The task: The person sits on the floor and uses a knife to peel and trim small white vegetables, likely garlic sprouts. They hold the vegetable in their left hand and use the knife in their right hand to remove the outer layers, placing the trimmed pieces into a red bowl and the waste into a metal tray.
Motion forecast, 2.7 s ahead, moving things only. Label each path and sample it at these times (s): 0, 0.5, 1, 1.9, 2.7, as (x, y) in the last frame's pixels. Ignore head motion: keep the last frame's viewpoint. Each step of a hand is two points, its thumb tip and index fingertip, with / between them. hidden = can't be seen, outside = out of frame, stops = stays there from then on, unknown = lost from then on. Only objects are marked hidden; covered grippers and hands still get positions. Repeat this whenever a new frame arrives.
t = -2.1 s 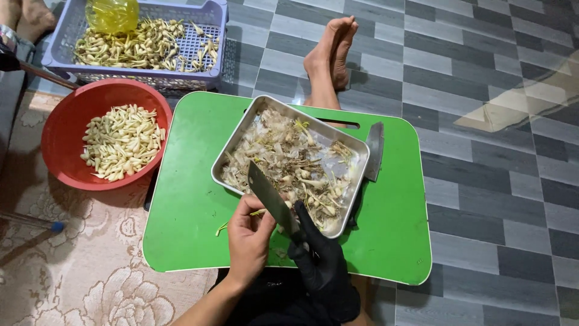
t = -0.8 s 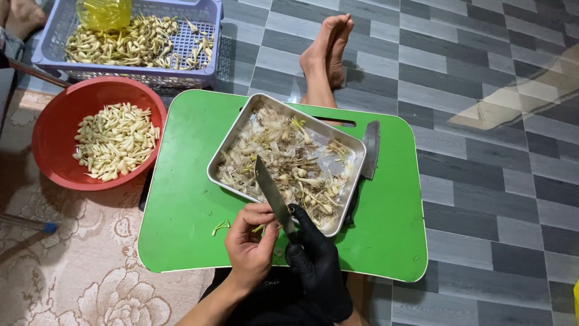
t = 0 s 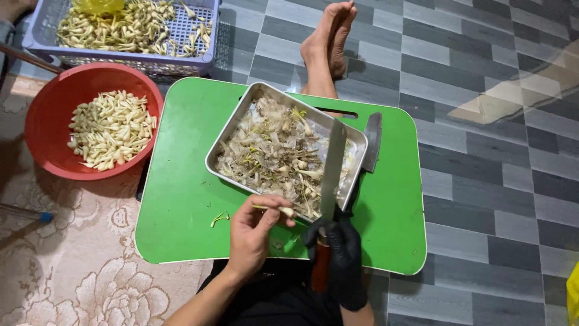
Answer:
cleaver knife with wooden handle: (328, 201) (333, 207) (283, 226) (255, 237) (210, 241)
small white garlic sprout: (280, 209) (270, 205) (264, 210) (188, 218) (184, 220)
left hand: (278, 212)/(280, 208) (278, 213)/(277, 198) (278, 220)/(278, 208) (190, 219)/(193, 213) (181, 231)/(185, 220)
right hand: (328, 224)/(319, 213) (333, 228)/(320, 237) (295, 257)/(289, 225) (264, 275)/(254, 232) (237, 283)/(213, 244)

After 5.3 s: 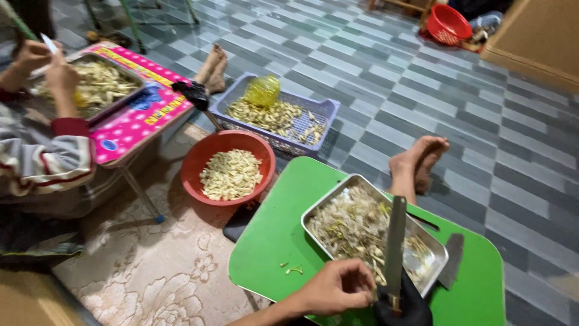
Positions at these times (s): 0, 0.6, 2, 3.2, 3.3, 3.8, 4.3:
cleaver knife with wooden handle: (394, 270) (400, 263) (420, 258) (424, 267) (430, 267) (438, 270) (480, 302)
small white garlic sprout: hidden (381, 285) (375, 280) (382, 274) (383, 275) (386, 270) hidden
left hand: (369, 299)/(370, 292) (372, 286)/(376, 285) (370, 280)/(369, 278) (380, 281)/(385, 273) (381, 284)/(388, 267) (377, 268)/(375, 265) (265, 205)/(269, 198)
right hand: (383, 312)/(397, 273) (387, 300)/(399, 252) (387, 280)/(416, 249) (395, 287)/(418, 260) (395, 285)/(413, 265) (398, 283)/(415, 269) (440, 315)/(452, 304)

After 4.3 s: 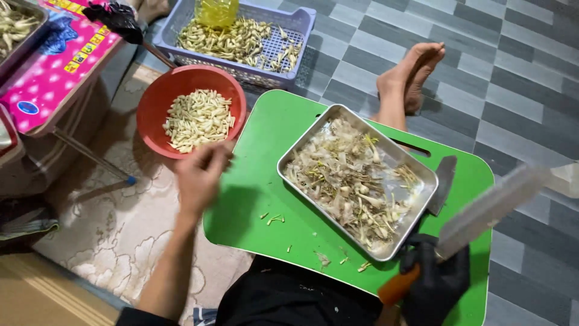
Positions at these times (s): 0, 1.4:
cleaver knife with wooden handle: (463, 234) (359, 233)
left hand: (225, 155)/(229, 145) (332, 221)/(344, 215)
right hand: (421, 249)/(434, 237) (358, 283)/(366, 243)

